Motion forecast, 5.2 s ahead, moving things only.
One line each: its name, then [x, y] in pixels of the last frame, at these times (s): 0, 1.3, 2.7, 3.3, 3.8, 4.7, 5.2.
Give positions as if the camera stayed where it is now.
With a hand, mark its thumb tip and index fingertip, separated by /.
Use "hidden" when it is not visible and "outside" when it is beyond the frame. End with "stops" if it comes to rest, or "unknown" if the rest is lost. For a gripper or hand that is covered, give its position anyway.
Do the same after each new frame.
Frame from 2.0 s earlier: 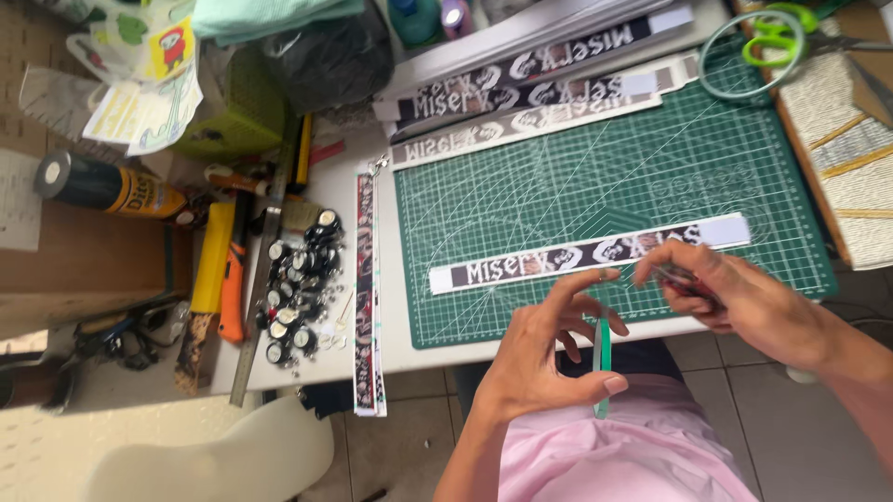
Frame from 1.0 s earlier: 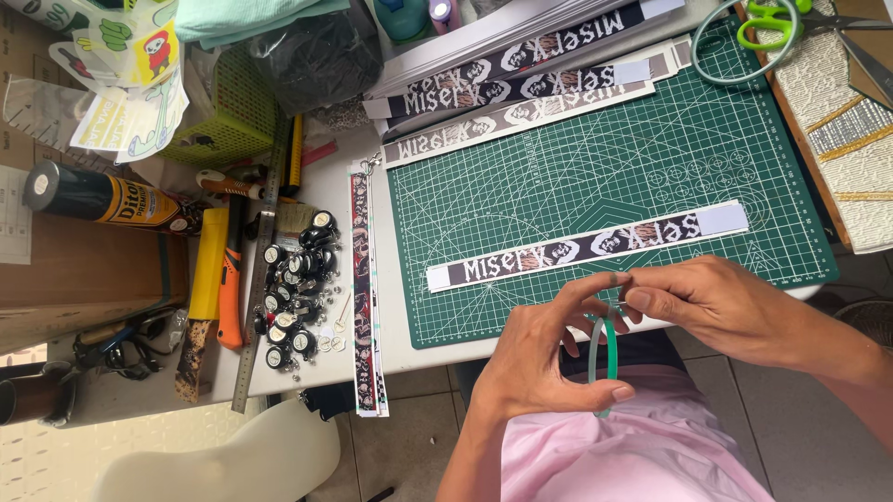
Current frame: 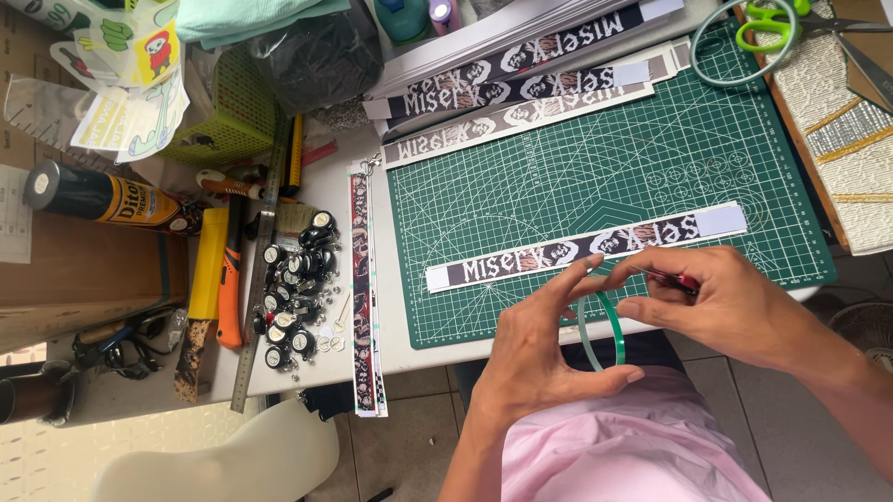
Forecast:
thin green tape roll: [601, 332] [611, 358] [596, 360] [584, 329] [581, 314] [605, 346] [604, 359]
red and black thread snips: [677, 282] [665, 270] [612, 297] [670, 284] [662, 287] [656, 270] [657, 270]
left hand: [636, 378]/[588, 258] [633, 407]/[605, 286] [614, 410]/[589, 290] [620, 374]/[562, 261] [615, 351]/[570, 265] [638, 398]/[580, 276] [633, 400]/[572, 271]
right hand: [624, 308]/[615, 288] [616, 297]/[612, 292] [617, 313]/[632, 329] [635, 294]/[618, 293] [611, 313]/[601, 289] [605, 294]/[607, 280] [598, 294]/[608, 281]

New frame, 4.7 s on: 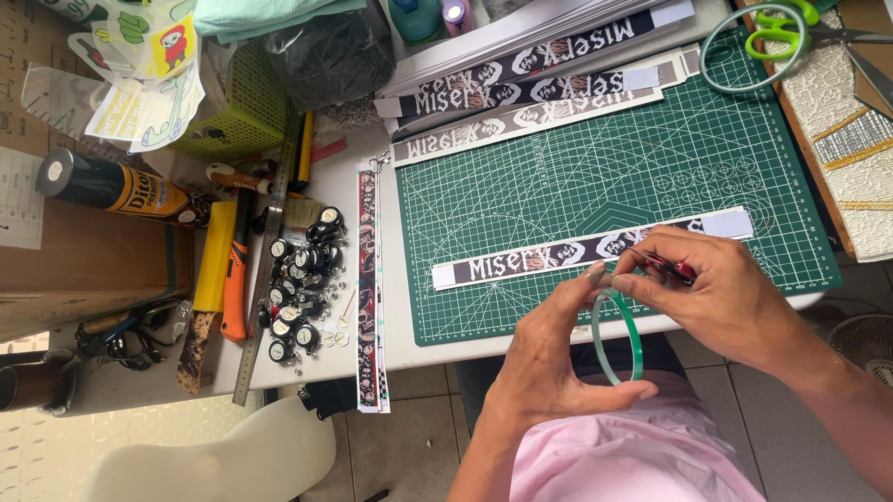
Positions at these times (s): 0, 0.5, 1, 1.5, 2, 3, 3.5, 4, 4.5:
thin green tape roll: [617, 340] [615, 353] [611, 360] [603, 354] [604, 356] [585, 326] [577, 307] stops
red and black thread snips: [670, 266] [672, 266] [672, 275] [628, 292] hidden hidden hidden [650, 260] [648, 263]
left hand: [649, 393]/[594, 270] [644, 395]/[585, 265] [632, 409]/[574, 266] [624, 401]/[561, 257] [626, 403]/[565, 257] [621, 367]/[529, 245] [619, 351]/[517, 247] [619, 341]/[544, 251] [619, 340]/[549, 253]
right hand: [617, 289]/[620, 275] [611, 289]/[620, 276] [635, 283]/[615, 277] [632, 294]/[630, 306] [618, 303]/[621, 306] [659, 193]/[652, 171] [648, 214]/[634, 202] [604, 287]/[592, 257] [602, 284]/[593, 269]

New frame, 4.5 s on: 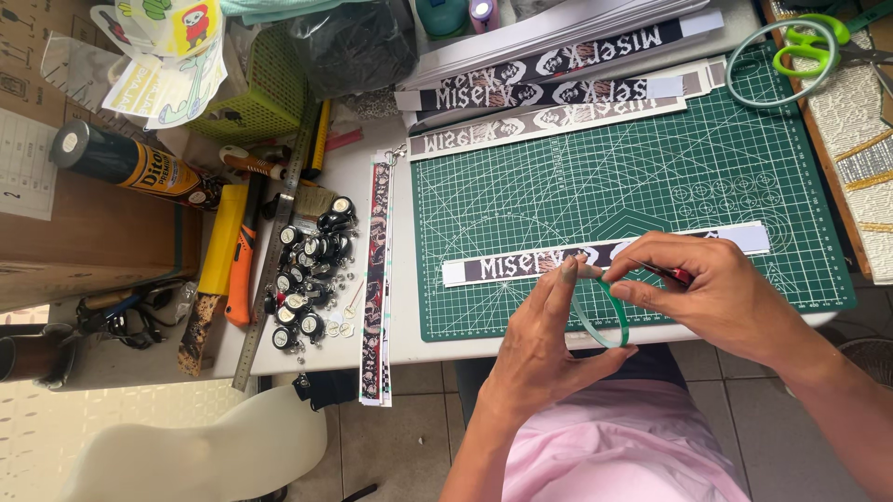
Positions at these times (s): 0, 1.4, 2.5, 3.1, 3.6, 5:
thin green tape roll: [599, 310] [607, 352] [599, 350] [590, 335] [587, 303] [623, 157]
red and black thread snips: [668, 275] [658, 263] hidden hidden [714, 148] [714, 148]
left hand: [633, 351]/[571, 258] [635, 393]/[557, 261] [619, 394]/[542, 254] [617, 376]/[525, 250] [629, 339]/[525, 246] [656, 342]/[610, 264]
right hand: [619, 294]/[610, 278] [615, 283]/[607, 277] [618, 305]/[617, 309] [652, 258]/[640, 257] [645, 272]/[634, 255] [654, 245]/[667, 228]

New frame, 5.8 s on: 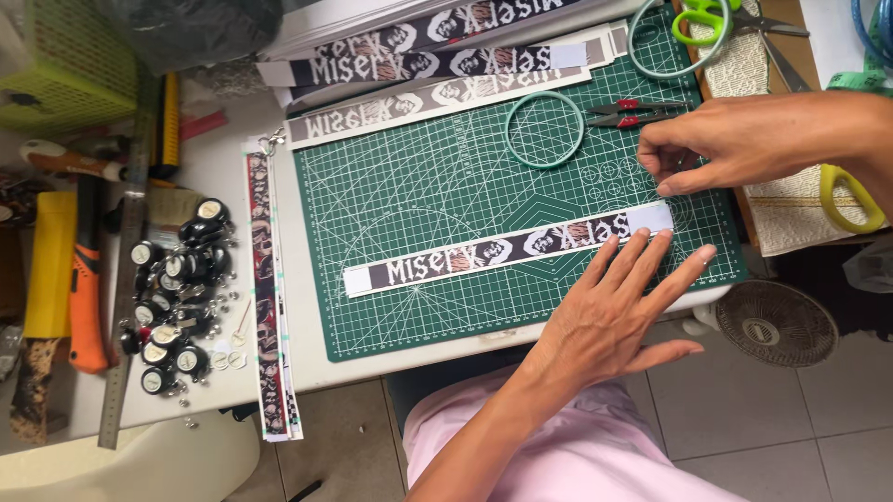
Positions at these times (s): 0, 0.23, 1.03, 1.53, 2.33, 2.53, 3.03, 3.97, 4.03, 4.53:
right hand: [660, 196]/[662, 174] [659, 200]/[666, 178] [658, 213]/[657, 187] [661, 218]/[650, 186] [665, 220]/[664, 192] [663, 219]/[663, 192] [654, 222]/[655, 194] [654, 220]/[646, 185] [655, 219]/[646, 183] [660, 214]/[659, 170]

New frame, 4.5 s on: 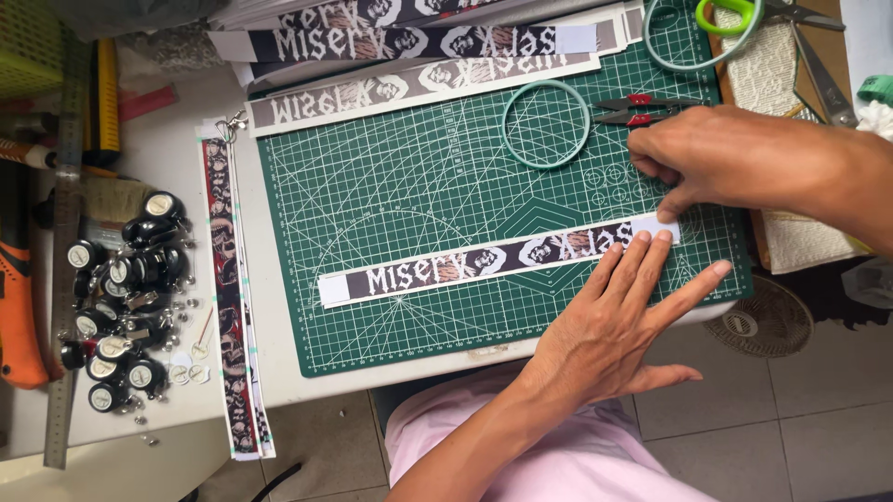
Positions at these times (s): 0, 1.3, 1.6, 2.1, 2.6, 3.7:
left hand: [700, 379]/[725, 265] [722, 387]/[699, 242] [736, 374]/[665, 204] [635, 365]/[560, 262] [581, 356]/[536, 353] [386, 354]/[309, 315]
right hand: [665, 216]/[666, 169] [728, 244]/[685, 212] [740, 250]/[704, 209] [714, 272]/[708, 242] [589, 296]/[602, 273] [376, 282]/[356, 242]

